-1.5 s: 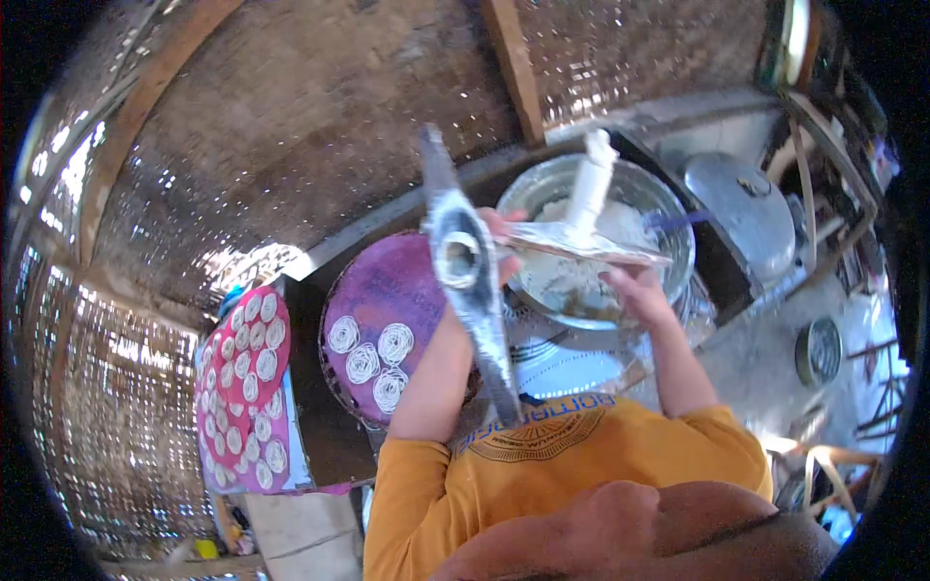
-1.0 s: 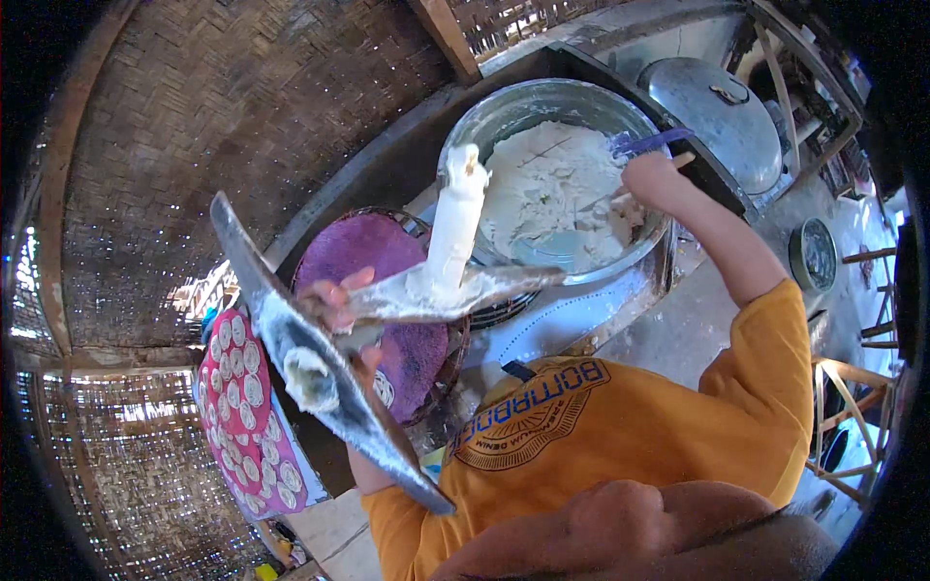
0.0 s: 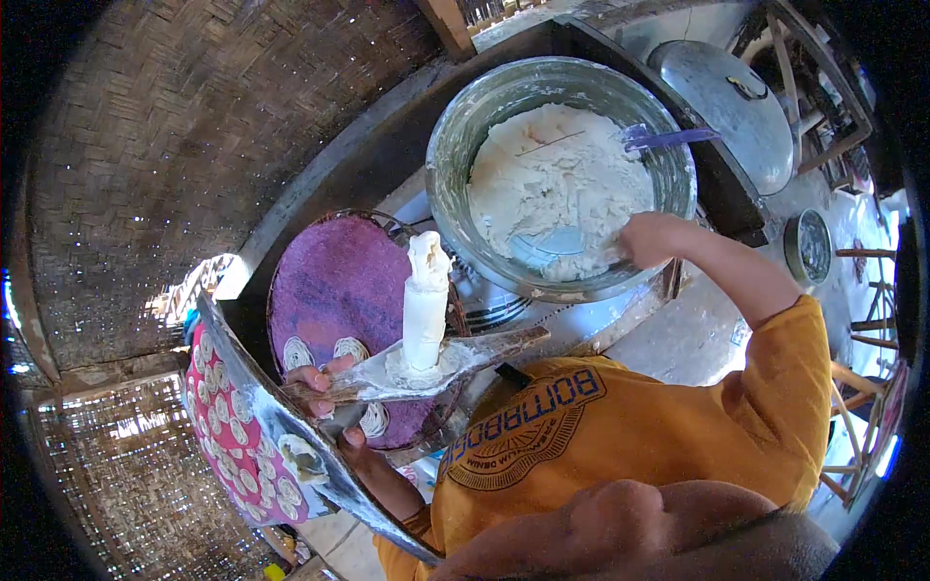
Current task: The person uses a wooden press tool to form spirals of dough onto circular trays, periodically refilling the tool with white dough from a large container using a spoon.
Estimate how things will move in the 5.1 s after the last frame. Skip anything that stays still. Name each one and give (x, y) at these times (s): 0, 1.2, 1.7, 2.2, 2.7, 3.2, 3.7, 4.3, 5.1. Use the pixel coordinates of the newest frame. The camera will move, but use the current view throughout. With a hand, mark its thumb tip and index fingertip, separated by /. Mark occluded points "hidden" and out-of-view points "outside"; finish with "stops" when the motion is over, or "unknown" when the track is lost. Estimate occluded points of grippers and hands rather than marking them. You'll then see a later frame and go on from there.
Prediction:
dough press cylinder with wooden handles: (304, 459) (484, 250) (443, 225) (474, 203) (425, 191) (452, 210) (436, 174) (400, 179) (273, 301)
wooden press plunger: (421, 363) (481, 319) (451, 298) (480, 289) (487, 267) (493, 290) (510, 222) (490, 255) (406, 345)
flat wooden spoon: (618, 251) (567, 271) (609, 279) (581, 236) (609, 171) (596, 225) (460, 203) (532, 253) (525, 234)
left hand: (369, 424)/(319, 392) (518, 267)/(483, 212) (477, 243)/(456, 193) (489, 226)/(466, 205) (457, 221)/(440, 196) (477, 235)/(456, 208) (467, 201)/(442, 166) (427, 196)/(418, 177) (278, 331)/(289, 295)
right hand: (639, 257)/(637, 254) (635, 273)/(621, 244) (754, 223)/(757, 210) (607, 241)/(583, 230) (660, 175)/(670, 141) (561, 266)/(558, 253) (560, 228)/(555, 204) (594, 260)/(597, 229) (558, 251)/(558, 226)

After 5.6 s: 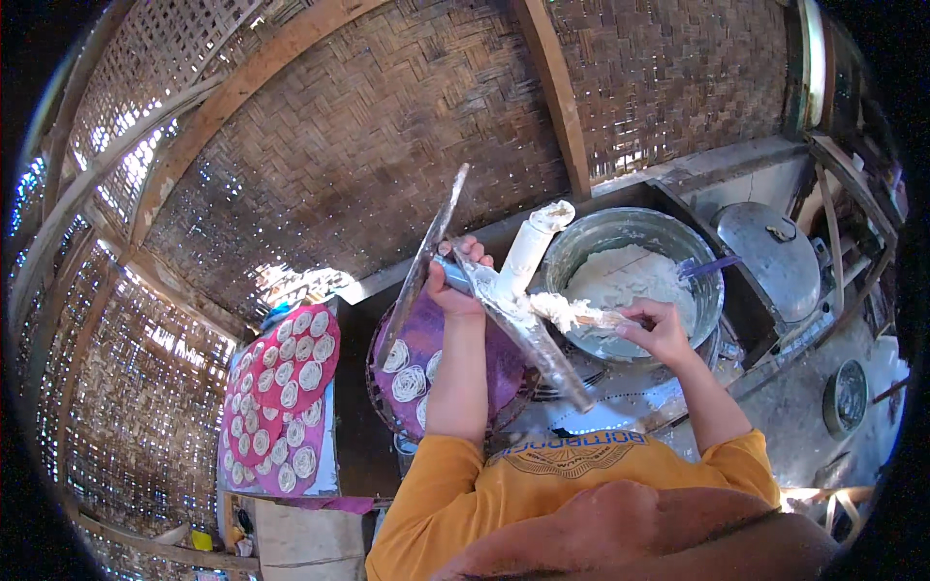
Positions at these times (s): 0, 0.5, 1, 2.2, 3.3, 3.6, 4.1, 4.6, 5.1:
dough press cylinder with wooden handles: (437, 254) (490, 257) (460, 269) (434, 412) (387, 414) (430, 398) (453, 376) (428, 379) (403, 387)
wooden press plunger: (509, 298) (569, 299) (546, 338) (428, 381) (413, 401) (456, 357) (467, 337) (441, 356) (423, 369)
flat wooden spoon: (593, 317) (646, 266) (670, 330) stops
left hand: (431, 270)/(447, 253) (491, 264)/(504, 252) (465, 295)/(479, 269) (480, 419)/(455, 385) (425, 422)/(401, 394) (380, 405)/(376, 337) (335, 323)/(368, 282) (317, 347)/(342, 298) (293, 359)/(306, 306)
right hand: (621, 332)/(625, 320) (663, 299)/(667, 292) (631, 314)/(541, 342) (478, 451)/(448, 389) (504, 431)/(491, 412) (511, 401)/(494, 414) (523, 342)/(517, 362) (511, 368)/(521, 372) (511, 392)/(512, 374)

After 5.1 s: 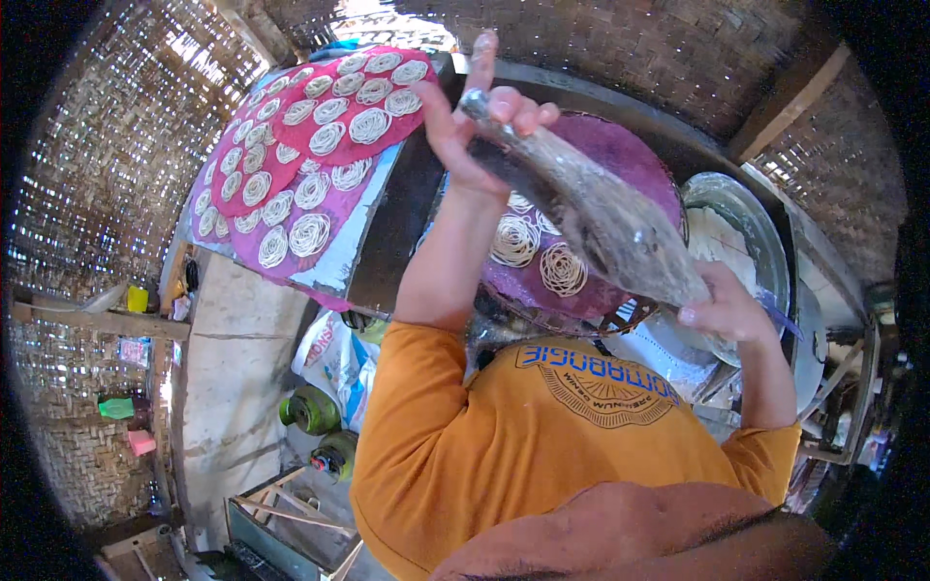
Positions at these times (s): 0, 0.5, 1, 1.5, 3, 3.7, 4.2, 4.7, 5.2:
dough press cylinder with wooden handles: (570, 225) (594, 244) (592, 233) (643, 221) (629, 198) (623, 234) (671, 207) (726, 236) (697, 233)
wooden press plunger: (618, 225) (637, 241) (634, 236) (681, 222) (677, 217) (659, 245) (699, 215) (757, 234) (734, 222)
left hand: (404, 93)/(487, 35) (551, 115)/(609, 137) (581, 243)/(590, 246) (556, 246)/(546, 200) (503, 62)/(578, 35) (613, 230)/(614, 224) (619, 247)/(608, 223) (491, 278)/(443, 247) (467, 179)/(451, 126)
right hand: (684, 320)/(662, 286) (697, 346)/(677, 307) (682, 334)/(665, 290) (709, 326)/(683, 289) (717, 295)/(704, 282) (709, 326)/(697, 313) (727, 299)/(711, 294) (777, 313)/(741, 305) (757, 308)/(721, 304)

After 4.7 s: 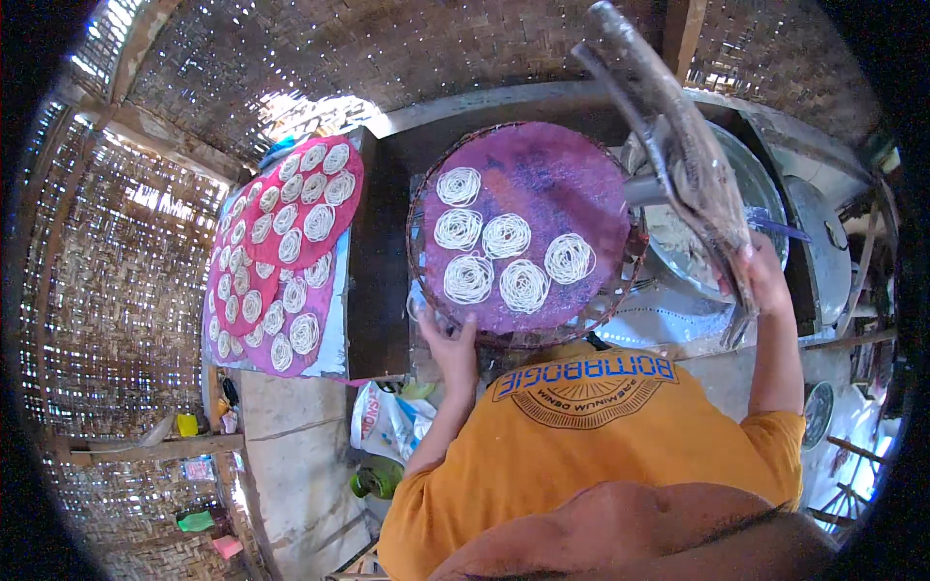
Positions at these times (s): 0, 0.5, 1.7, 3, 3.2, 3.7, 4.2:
dough press cylinder with wooden handles: (666, 186) (632, 198) (496, 180) (525, 180) (539, 165) (567, 151) (564, 188)
wooden press plunger: (697, 167) (666, 168) (529, 164) (557, 172) (569, 155) (590, 135) (573, 153)
left hand: (468, 316)/(417, 304) (418, 235)/(386, 193) (356, 131)/(395, 85) (539, 181)/(545, 172) (544, 177)/(558, 186) (529, 213)/(510, 181) (572, 189)/(554, 180)
right hand: (748, 242)/(715, 247) (721, 248)/(692, 256) (603, 192)/(625, 212) (627, 213)/(631, 217) (631, 201)/(637, 212) (648, 194)/(647, 204) (597, 172)/(593, 148)

